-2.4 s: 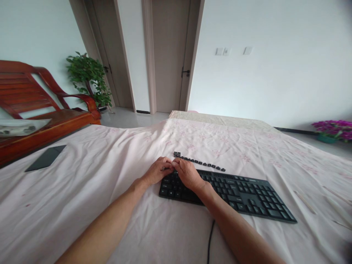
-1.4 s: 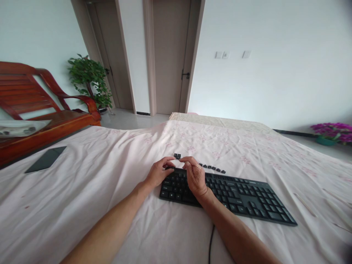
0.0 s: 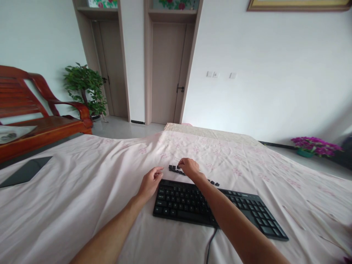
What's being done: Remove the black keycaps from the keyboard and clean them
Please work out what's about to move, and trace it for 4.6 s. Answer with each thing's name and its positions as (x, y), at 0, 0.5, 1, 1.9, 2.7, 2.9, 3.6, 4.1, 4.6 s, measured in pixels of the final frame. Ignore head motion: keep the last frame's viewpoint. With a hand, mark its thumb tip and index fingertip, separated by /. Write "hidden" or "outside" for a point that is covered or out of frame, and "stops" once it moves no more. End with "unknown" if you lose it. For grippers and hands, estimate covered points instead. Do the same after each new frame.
wire keycap puller: hidden hidden (182, 164) (176, 179) (178, 180) (178, 180) (172, 178) hidden hidden
black keycap: hidden hidden hidden hidden hidden hidden (170, 179) (175, 174) (182, 168)
left hand: (162, 174)/(164, 169) (162, 174)/(164, 170) (166, 176)/(170, 175) (175, 187)/(175, 188) (173, 187)/(175, 185) (171, 186)/(174, 177) (169, 180)/(168, 169) (168, 180)/(169, 168) (167, 178)/(170, 172)
right hand: (181, 166)/(180, 166) (181, 166)/(179, 166) (179, 160)/(176, 166) (171, 178)/(169, 185) (179, 179)/(174, 185) (179, 179)/(172, 179) (173, 178)/(168, 175) (179, 173)/(176, 172) (185, 167)/(184, 168)

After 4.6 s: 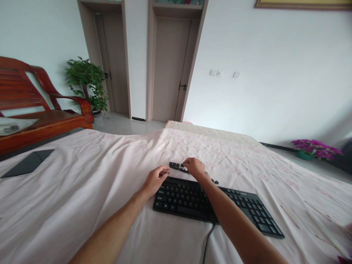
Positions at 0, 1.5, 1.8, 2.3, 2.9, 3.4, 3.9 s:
wire keycap puller: hidden (189, 173) (189, 177) (192, 172) (186, 175) (186, 181) (184, 172)
left hand: (167, 174)/(171, 169) (169, 174)/(172, 172) (173, 175)/(174, 174) (180, 174)/(182, 176) (179, 186)/(180, 186) (180, 184)/(182, 181) (176, 177)/(176, 166)
right hand: (185, 164)/(184, 165) (187, 167)/(184, 167) (189, 172)/(185, 172) (189, 174)/(184, 177) (182, 177)/(178, 182) (188, 177)/(181, 178) (187, 176)/(180, 172)

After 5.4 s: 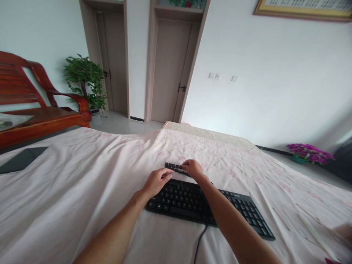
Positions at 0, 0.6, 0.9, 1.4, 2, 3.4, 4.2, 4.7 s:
wire keycap puller: hidden hidden hidden hidden hidden hidden (192, 169) (185, 172)
left hand: (171, 175)/(175, 173) (171, 175)/(175, 174) (171, 175)/(175, 175) (171, 176)/(176, 174) (172, 176)/(176, 175) (171, 176)/(176, 176) (172, 180)/(179, 178) (175, 184)/(180, 185)
right hand: (184, 167)/(183, 167) (184, 167)/(183, 167) (183, 168)/(183, 167) (184, 167)/(183, 167) (183, 167)/(183, 167) (180, 158)/(180, 164) (188, 170)/(183, 175) (181, 178)/(179, 182)

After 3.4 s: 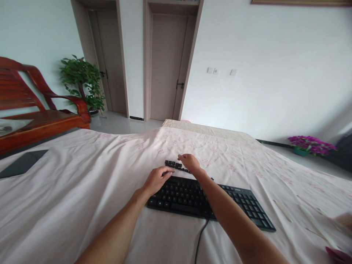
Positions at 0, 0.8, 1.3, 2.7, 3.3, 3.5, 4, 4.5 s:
wire keycap puller: hidden (192, 165) (185, 169) (180, 173) hidden hidden hidden hidden
black keycap: hidden hidden hidden (175, 174) (186, 167) stops
left hand: (171, 173)/(176, 173) (172, 177)/(179, 175) (175, 181)/(180, 181) (175, 177)/(177, 165) (175, 178)/(180, 173) stops
right hand: (180, 155)/(180, 161) (187, 167)/(183, 171) (180, 174)/(178, 179) (180, 175)/(179, 176) (189, 166)/(190, 167) (188, 165)/(189, 166) stops

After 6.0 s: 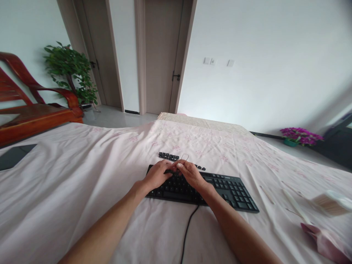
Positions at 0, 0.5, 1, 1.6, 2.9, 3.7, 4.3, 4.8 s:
wire keycap puller: (183, 160) (179, 167) (182, 170) (178, 164) hidden hidden (187, 148) (185, 166)
black keycap: hidden hidden hidden (173, 167) (183, 158) stops
left hand: (171, 174)/(176, 172) (173, 174)/(177, 173) (175, 176)/(177, 174) (172, 170)/(173, 159) (172, 173)/(175, 158) (171, 173)/(176, 161) (172, 173)/(177, 163) (173, 174)/(179, 167)
right hand: (177, 163)/(172, 166) (174, 168)/(169, 170) (180, 167)/(176, 172) (180, 165)/(175, 160) (184, 161)/(183, 158) (183, 158)/(182, 156) (185, 148)/(180, 154) (185, 161)/(178, 164)

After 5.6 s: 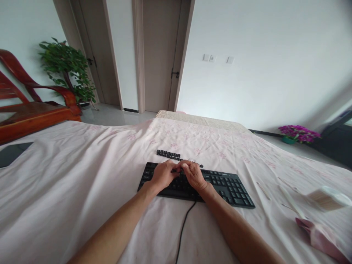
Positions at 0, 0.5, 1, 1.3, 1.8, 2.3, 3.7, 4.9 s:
wire keycap puller: (182, 168) (183, 162) (180, 166) hidden hidden hidden (188, 162) (181, 166)
black keycap: hidden hidden (177, 168) (185, 158) stops
left hand: (178, 174)/(179, 172) (175, 170)/(178, 161) (175, 169)/(176, 156) (174, 168)/(177, 160) (173, 168)/(177, 161) (173, 168)/(177, 161) (178, 173)/(181, 171) (178, 170)/(178, 157)
right hand: (182, 163)/(178, 172) (186, 162)/(179, 159) (179, 166)/(178, 166) (187, 157)/(187, 158) (185, 155)/(185, 156) (184, 155)/(186, 156) (182, 166)/(180, 170) (183, 167)/(182, 166)

